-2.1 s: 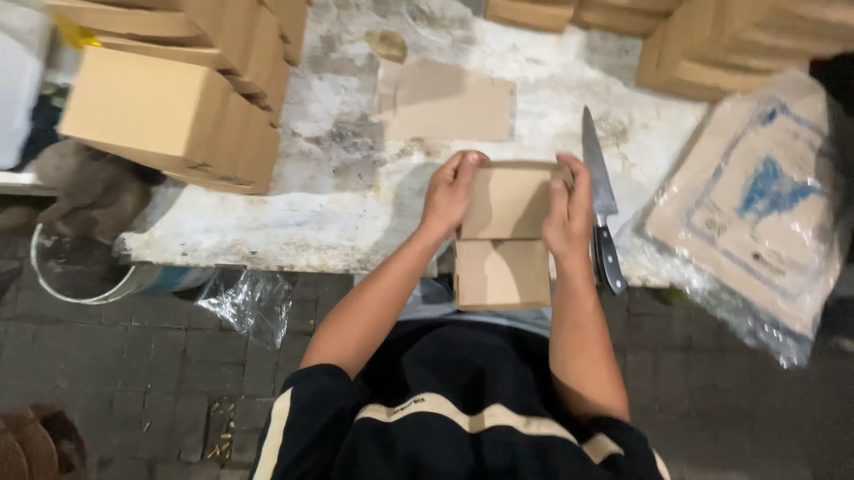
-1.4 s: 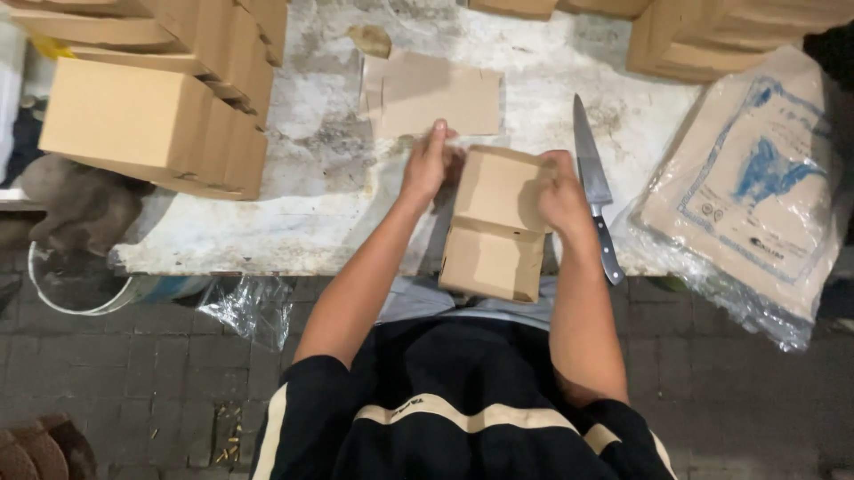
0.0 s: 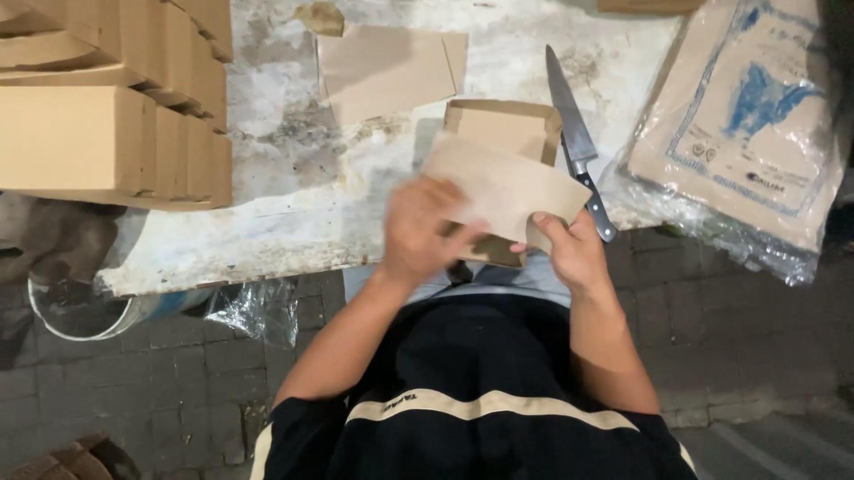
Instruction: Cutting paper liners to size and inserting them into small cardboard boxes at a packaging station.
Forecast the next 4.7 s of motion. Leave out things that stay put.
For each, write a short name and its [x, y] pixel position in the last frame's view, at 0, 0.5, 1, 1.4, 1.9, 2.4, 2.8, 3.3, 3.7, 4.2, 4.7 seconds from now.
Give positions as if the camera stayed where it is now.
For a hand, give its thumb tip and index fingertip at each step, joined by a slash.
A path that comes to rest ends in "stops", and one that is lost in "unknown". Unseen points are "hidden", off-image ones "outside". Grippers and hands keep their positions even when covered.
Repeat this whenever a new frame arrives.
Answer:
small brown cardboard box: [503, 147] [503, 147] [492, 180] [494, 181] [495, 190] [488, 192] [490, 196] [483, 212] [482, 207] [431, 217] [228, 278]
tan paper liner: [507, 189] [487, 225] [494, 236] [500, 236] [494, 240] [492, 240] [489, 230] hidden hidden hidden hidden
left hand: [491, 225]/[469, 201] [445, 230]/[427, 190] [469, 249]/[436, 218] [485, 266]/[471, 236] [465, 281]/[453, 264] [451, 219]/[428, 198] [438, 192]/[435, 152] [440, 254]/[461, 239] [461, 253]/[464, 236] [425, 247]/[427, 237] [292, 284]/[288, 266]
right hand: [526, 212]/[525, 200] [529, 242]/[558, 214] [547, 230]/[557, 225] [546, 236]/[554, 233] [541, 235]/[557, 215] [532, 246]/[568, 210] [510, 263]/[553, 218] [503, 243]/[550, 203] [526, 246]/[538, 225] [494, 230]/[497, 225] [308, 279]/[304, 278]

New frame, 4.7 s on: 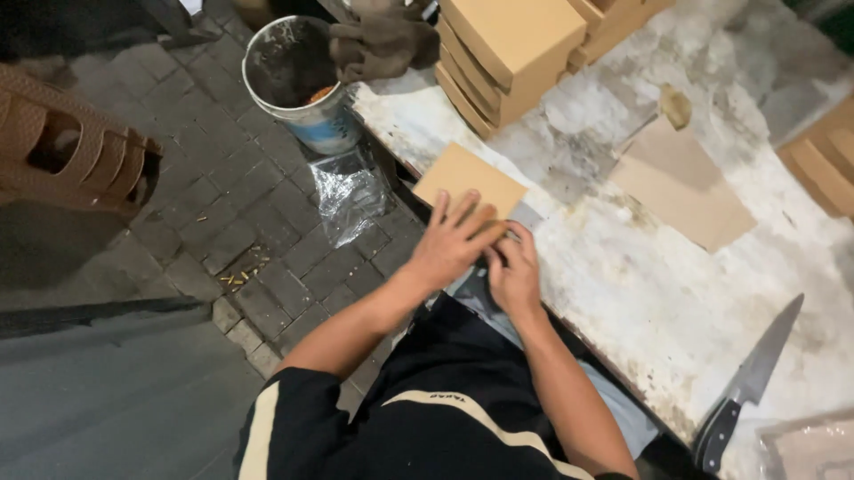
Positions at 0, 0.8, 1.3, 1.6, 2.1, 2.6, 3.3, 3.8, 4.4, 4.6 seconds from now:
small brown cardboard box: [470, 191] [443, 124] [443, 127] [440, 135] stops
small brown cardboard box: hidden hidden hidden outside [682, 336] [682, 300] [689, 298] [688, 296] [660, 324] [660, 324]
tan paper liner: hidden hidden [681, 185] [681, 185] [681, 185] [681, 185] [698, 189] [701, 195] [694, 288] [643, 319]
left hand: [490, 239]/[506, 228] [462, 191]/[476, 163] [482, 189]/[483, 165] [576, 250]/[584, 225] [617, 344]/[659, 333] [701, 227]/[660, 216] [651, 196]/[668, 126] [651, 182]/[670, 150] [653, 240]/[649, 227] [618, 279]/[621, 268]
right hand: [489, 245]/[489, 241] [754, 220]/[813, 203] outside outside [640, 367]/[707, 368] [635, 364]/[685, 361] [636, 368]/[675, 364] [636, 366]/[677, 364] [720, 414]/[730, 387] [688, 380]/[722, 376]

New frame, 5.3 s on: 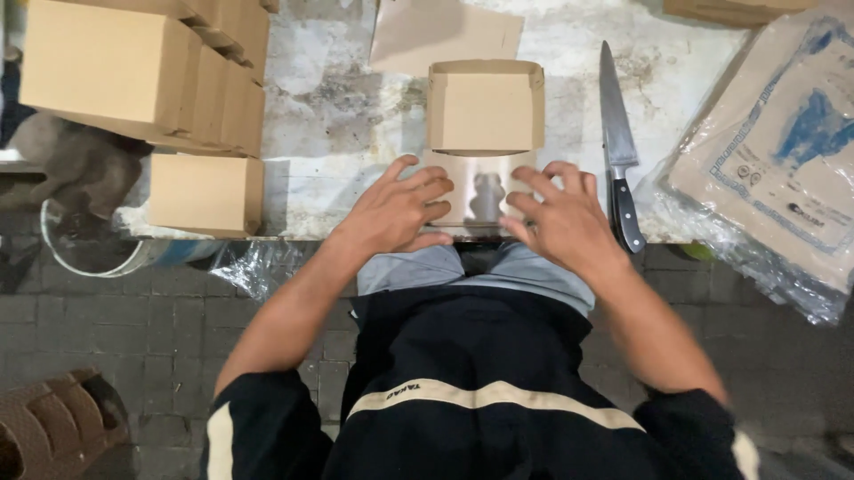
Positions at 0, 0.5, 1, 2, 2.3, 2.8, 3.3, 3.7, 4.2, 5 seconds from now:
small brown cardboard box: [484, 144] [485, 150] [482, 148] [486, 189] [484, 190] [435, 197] [163, 199] [182, 181] [187, 187] [187, 187]
left hand: [453, 236]/[446, 209] [440, 236]/[430, 215] [429, 125]/[401, 106] [440, 228]/[456, 200] [458, 230]/[452, 194] [384, 238]/[370, 213] [114, 233]/[115, 219] [134, 207]/[122, 200] [312, 242]/[302, 234] [422, 203]/[412, 178]
right hand: [504, 221]/[514, 201] [510, 252]/[514, 215] [507, 246]/[545, 178] [524, 238]/[563, 199] [534, 229]/[555, 193] [490, 220]/[492, 202] [409, 231]/[401, 210] [435, 182]/[436, 158] outside outside

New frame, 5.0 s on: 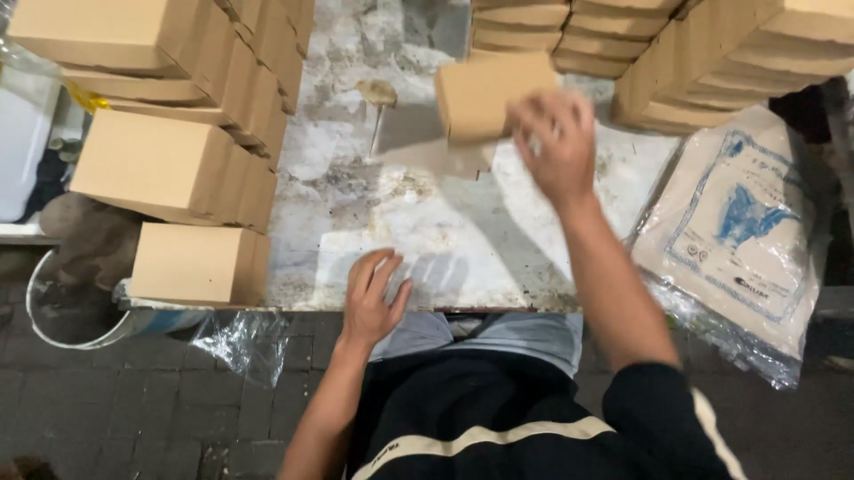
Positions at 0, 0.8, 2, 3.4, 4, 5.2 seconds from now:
small brown cardboard box: [495, 96] [484, 265] [482, 231] [483, 222] [477, 230] [478, 266]
tan paper liner: [424, 144] [424, 144] [441, 138] [482, 267] [474, 268] hidden
left hand: [411, 280]/[403, 258] [484, 270]/[487, 238] [376, 130]/[381, 128] [453, 317]/[443, 288] [445, 310]/[429, 284] [432, 274]/[453, 270]
right hand: [518, 125]/[513, 112] [511, 303]/[533, 277] [512, 303]/[515, 288] [505, 307]/[514, 280] [504, 314]/[517, 283] [500, 299]/[548, 260]

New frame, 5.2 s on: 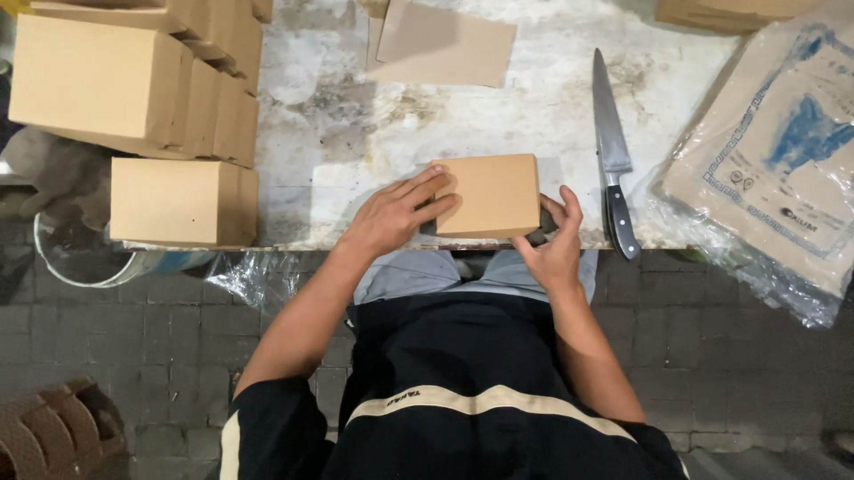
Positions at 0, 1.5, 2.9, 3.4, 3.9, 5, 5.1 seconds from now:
small brown cardboard box: [486, 196] [27, 49] [71, 52] stops
small brown cardboard box: hidden hidden outside [545, 198] [506, 172] [533, 130] [533, 130]
tan paper liner: [447, 44] [447, 44] [447, 44] [447, 44] [447, 44] [470, 45] [494, 123]
left hand: [432, 206]/[456, 200] outside [434, 207]/[417, 164] [485, 231]/[497, 208] [461, 69]/[464, 75] [388, 48]/[376, 42] [419, 115]/[410, 111]
right hand: [509, 232]/[566, 187] [426, 221]/[418, 208] [522, 62]/[524, 33] [508, 237]/[547, 198] [519, 230]/[542, 198] [542, 237]/[568, 197] [574, 225]/[592, 192]

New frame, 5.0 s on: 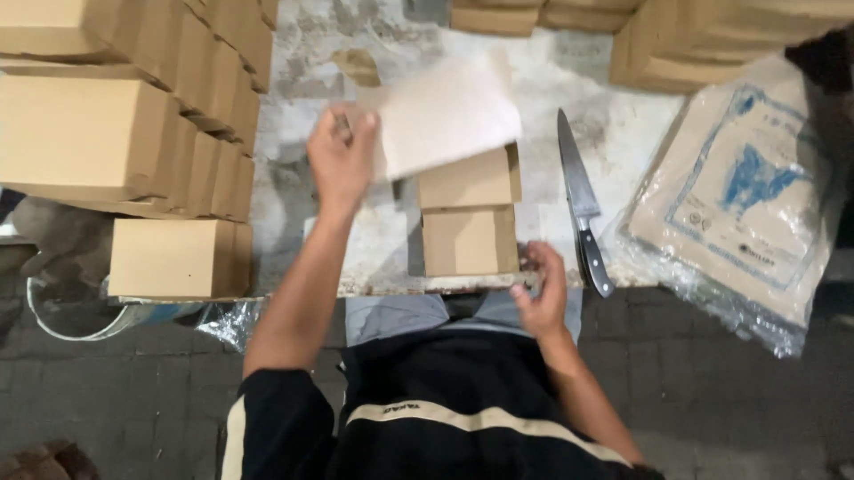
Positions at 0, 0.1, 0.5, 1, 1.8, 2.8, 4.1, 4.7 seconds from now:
small brown cardboard box: [468, 207] [468, 207] [468, 207] [460, 225] [457, 223] [468, 258] [53, 302] [76, 263]
tan paper liner: [440, 117] [466, 181] [475, 242] [470, 247] [464, 249] hidden hidden hidden
left hand: [369, 120]/[359, 115] [399, 176]/[391, 172] [426, 228]/[418, 221] [439, 294]/[431, 268] [441, 289]/[434, 259] [421, 267]/[436, 261] [104, 309]/[71, 305] [57, 289]/[55, 282]
right hand: [516, 282]/[539, 245] [544, 271]/[560, 240] [518, 261]/[532, 244] [503, 292]/[508, 257] [501, 292]/[493, 254] [500, 279]/[545, 237] [371, 256]/[368, 215] outside

